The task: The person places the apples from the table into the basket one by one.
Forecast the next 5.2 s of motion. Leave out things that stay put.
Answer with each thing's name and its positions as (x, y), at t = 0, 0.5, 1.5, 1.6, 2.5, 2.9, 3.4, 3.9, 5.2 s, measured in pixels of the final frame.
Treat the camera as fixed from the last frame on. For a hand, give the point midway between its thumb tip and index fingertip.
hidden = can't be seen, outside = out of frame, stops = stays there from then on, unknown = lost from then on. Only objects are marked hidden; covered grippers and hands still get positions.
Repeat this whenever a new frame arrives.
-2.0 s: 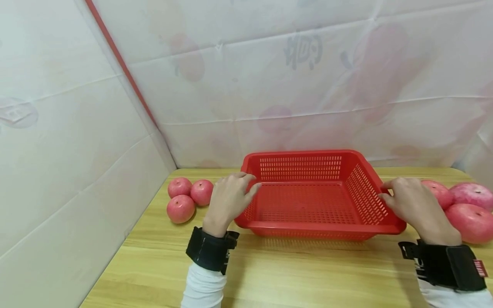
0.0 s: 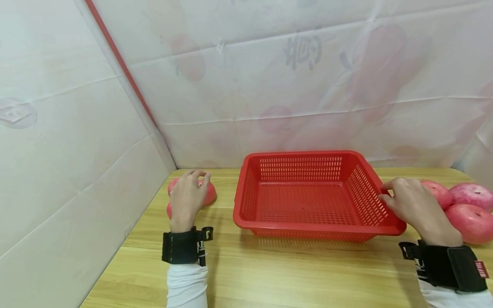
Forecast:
left hand: (210, 176) (205, 179) (197, 188) (196, 189) (193, 194) (194, 200) (192, 201) (192, 205) (192, 198)

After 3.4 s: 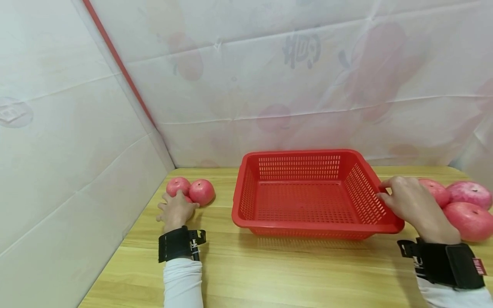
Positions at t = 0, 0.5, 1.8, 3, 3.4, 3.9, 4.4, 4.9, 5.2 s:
small pink-red apple: (181, 207) (181, 207) (181, 201) (193, 190) (204, 182) (218, 176) (226, 172) (233, 163) (240, 159)
left hand: (191, 201) (190, 205) (190, 198) (203, 186) (214, 179) (226, 174) (233, 170) (241, 161) (250, 157)

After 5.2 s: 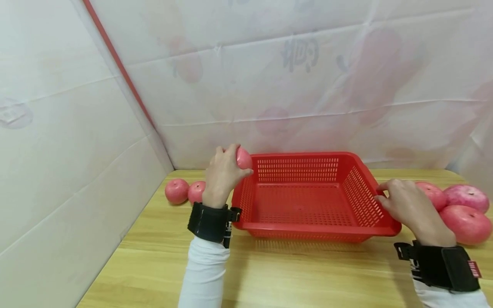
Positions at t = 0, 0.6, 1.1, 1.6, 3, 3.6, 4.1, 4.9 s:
small pink-red apple: (240, 161) (251, 159) (257, 162) (260, 163) (261, 172) (264, 176) (265, 180) (266, 183)
left hand: (249, 158) (260, 158) (266, 162) (271, 162) (271, 170) (273, 175) stops

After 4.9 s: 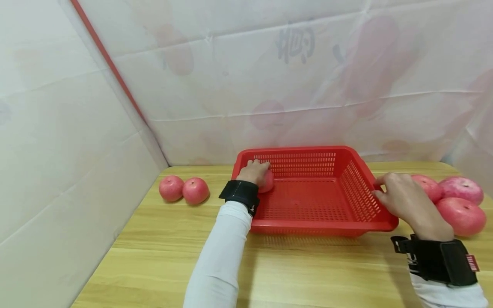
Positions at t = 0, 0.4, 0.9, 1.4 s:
left hand: (272, 172) (273, 172) (273, 167) (270, 161)

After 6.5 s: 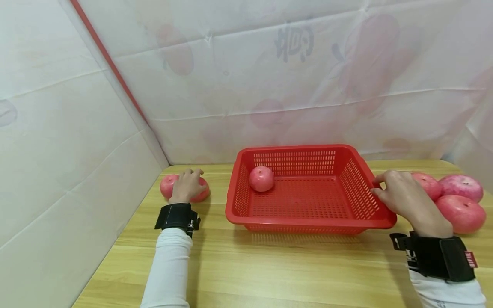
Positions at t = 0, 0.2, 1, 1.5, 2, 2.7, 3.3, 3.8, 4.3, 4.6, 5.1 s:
small pink-red apple: (197, 189) (197, 189) (197, 189) (198, 189) (200, 187) (203, 181) (205, 172) (209, 167) (214, 160) (216, 158) (220, 153)
left hand: (204, 180) (204, 182) (208, 186) (208, 189) (210, 187) (211, 180) (213, 170) (217, 164) (222, 158) (224, 157) (229, 151)

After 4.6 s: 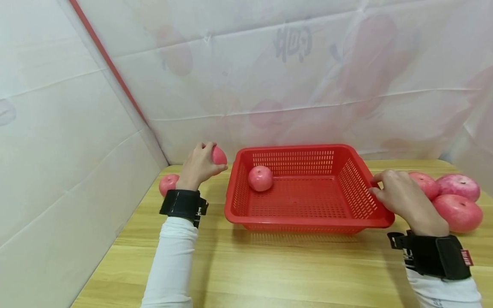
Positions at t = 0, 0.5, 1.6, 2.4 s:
small pink-red apple: (215, 157) (219, 153) (236, 144) (251, 145)
left hand: (223, 156) (228, 151) (246, 144) (263, 146)

